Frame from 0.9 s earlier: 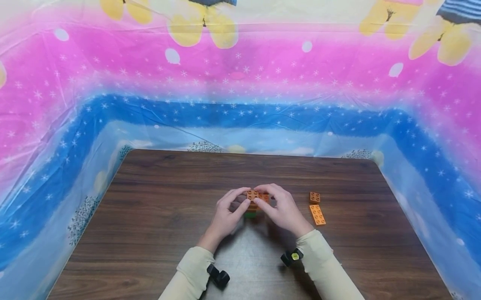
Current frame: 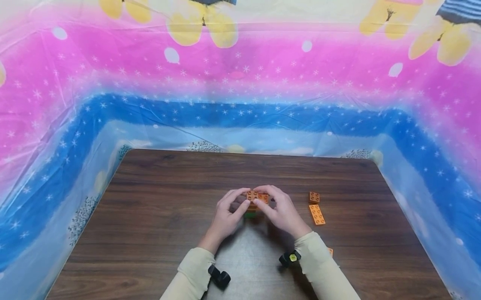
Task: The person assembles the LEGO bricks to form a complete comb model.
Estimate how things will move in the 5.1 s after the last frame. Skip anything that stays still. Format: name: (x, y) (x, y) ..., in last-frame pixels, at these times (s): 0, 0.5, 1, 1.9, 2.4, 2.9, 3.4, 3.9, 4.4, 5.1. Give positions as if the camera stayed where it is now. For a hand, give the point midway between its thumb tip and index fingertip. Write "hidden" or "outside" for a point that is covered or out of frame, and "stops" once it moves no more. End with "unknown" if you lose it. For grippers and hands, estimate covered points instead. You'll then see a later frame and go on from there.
right hand: (249, 193) (249, 194) (253, 193) (292, 198) (303, 202) (307, 206) (305, 213) (303, 215) (303, 216) (302, 210)

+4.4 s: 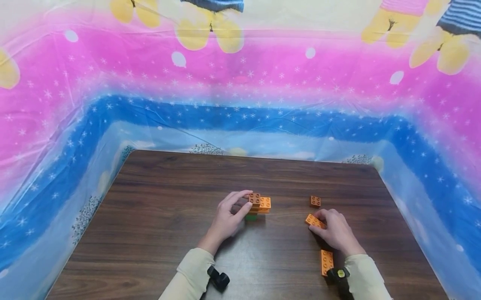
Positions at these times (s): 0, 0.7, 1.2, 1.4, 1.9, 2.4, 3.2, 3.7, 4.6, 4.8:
flat orange 2x4 brick: (316, 222) (315, 217) (313, 215) (311, 213) (307, 209) (302, 205) (293, 200) (284, 198) (265, 196) (264, 196)
right hand: (304, 219) (303, 213) (299, 209) (298, 208) (293, 205) (289, 201) (280, 197) (271, 195) (254, 193) (254, 193)

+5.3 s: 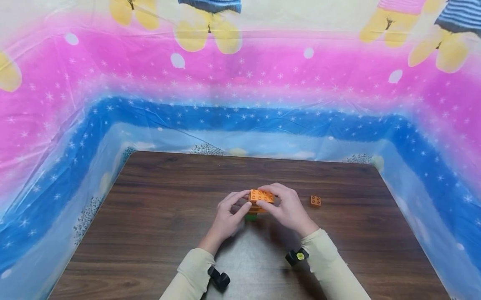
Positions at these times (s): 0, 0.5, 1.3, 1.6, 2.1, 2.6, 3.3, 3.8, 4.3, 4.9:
right hand: (252, 194) (250, 194) (250, 195) (250, 195) (249, 194) (250, 194) (249, 195) (250, 196) (249, 195) (271, 189)

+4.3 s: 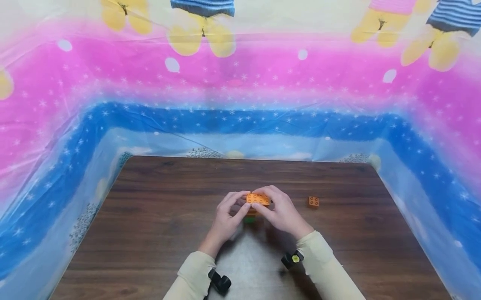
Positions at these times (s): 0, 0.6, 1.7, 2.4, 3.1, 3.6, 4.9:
small orange-brown square brick: (313, 201) (313, 201) (313, 201) (312, 202) (310, 205) (307, 206) (286, 192)
right hand: (247, 197) (269, 190) (302, 197) (303, 201) (301, 204) (298, 204) (278, 191)

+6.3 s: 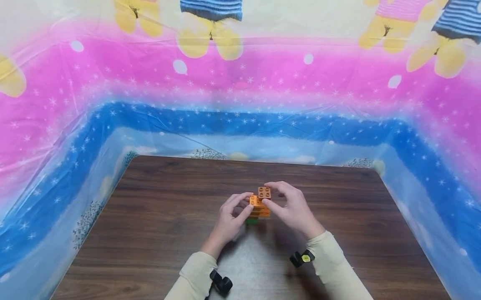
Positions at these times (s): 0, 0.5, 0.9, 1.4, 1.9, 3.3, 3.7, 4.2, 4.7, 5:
small orange-brown square brick: (265, 193) (259, 195) (257, 196) stops

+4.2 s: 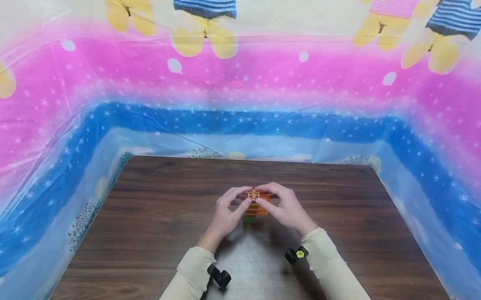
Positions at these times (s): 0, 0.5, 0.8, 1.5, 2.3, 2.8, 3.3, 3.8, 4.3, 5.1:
flat orange 2x4 brick: hidden hidden hidden hidden hidden (326, 265) (326, 265) (326, 265) (322, 266) (308, 258)
right hand: (250, 193) (250, 193) (250, 193) (251, 193) (266, 197) (286, 209) (298, 229) (315, 246) (311, 254) (303, 252)

